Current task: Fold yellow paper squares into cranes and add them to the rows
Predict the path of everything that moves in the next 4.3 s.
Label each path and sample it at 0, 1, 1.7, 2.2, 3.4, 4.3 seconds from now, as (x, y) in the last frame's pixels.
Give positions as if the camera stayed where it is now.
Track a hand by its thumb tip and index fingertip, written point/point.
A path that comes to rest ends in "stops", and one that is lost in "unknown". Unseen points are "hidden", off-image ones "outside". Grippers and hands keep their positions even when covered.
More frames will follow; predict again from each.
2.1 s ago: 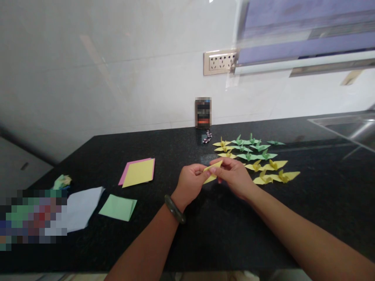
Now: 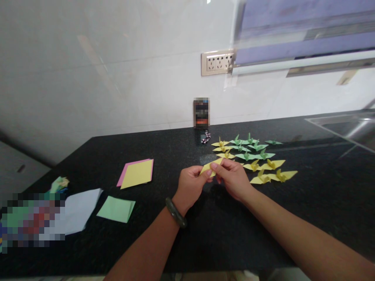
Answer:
left hand: (213, 171)/(213, 175) (197, 157)/(199, 170) (211, 168)/(210, 170) (210, 168)/(210, 166) (206, 166)/(208, 171) (207, 165)/(208, 166)
right hand: (212, 164)/(213, 172) (219, 156)/(221, 164) (212, 168)/(209, 166) (213, 167)/(212, 168) (213, 171)/(209, 173) (211, 165)/(211, 169)

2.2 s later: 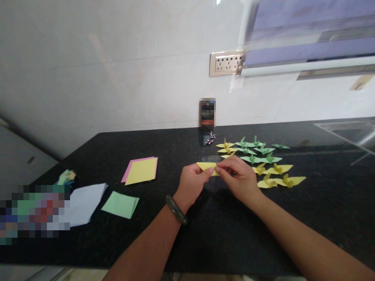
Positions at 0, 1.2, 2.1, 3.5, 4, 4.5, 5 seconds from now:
left hand: (215, 169)/(216, 167) (211, 166)/(214, 172) (213, 166)/(213, 166) (214, 165)/(215, 171) (217, 172)/(210, 167) (211, 165)/(206, 165) (216, 168)/(216, 169)
right hand: (218, 168)/(217, 169) (219, 171)/(214, 174) (216, 166)/(216, 170) (214, 171)/(221, 179) (221, 164)/(220, 163) (219, 161)/(221, 167) (216, 167)/(218, 169)

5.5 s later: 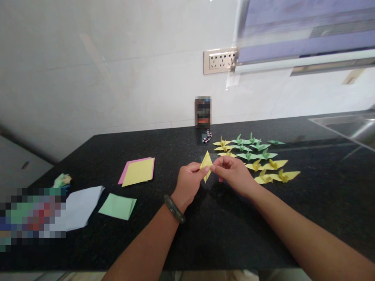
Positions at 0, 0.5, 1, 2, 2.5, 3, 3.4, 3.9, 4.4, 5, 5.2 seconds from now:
left hand: (210, 167)/(211, 173) (209, 168)/(212, 172) (210, 168)/(212, 173) (207, 166)/(211, 170) (210, 168)/(211, 174) (209, 169)/(211, 177) (210, 168)/(212, 172) (211, 168)/(215, 172) (210, 169)/(215, 174) (217, 174)/(212, 176) (218, 174)/(213, 176)

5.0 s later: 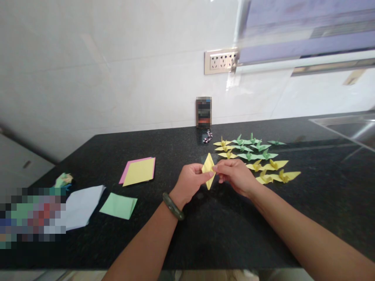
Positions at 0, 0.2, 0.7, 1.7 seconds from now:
left hand: (217, 174)/(213, 176) (219, 174)/(213, 176) (217, 175)/(213, 181) (212, 167)/(211, 177)

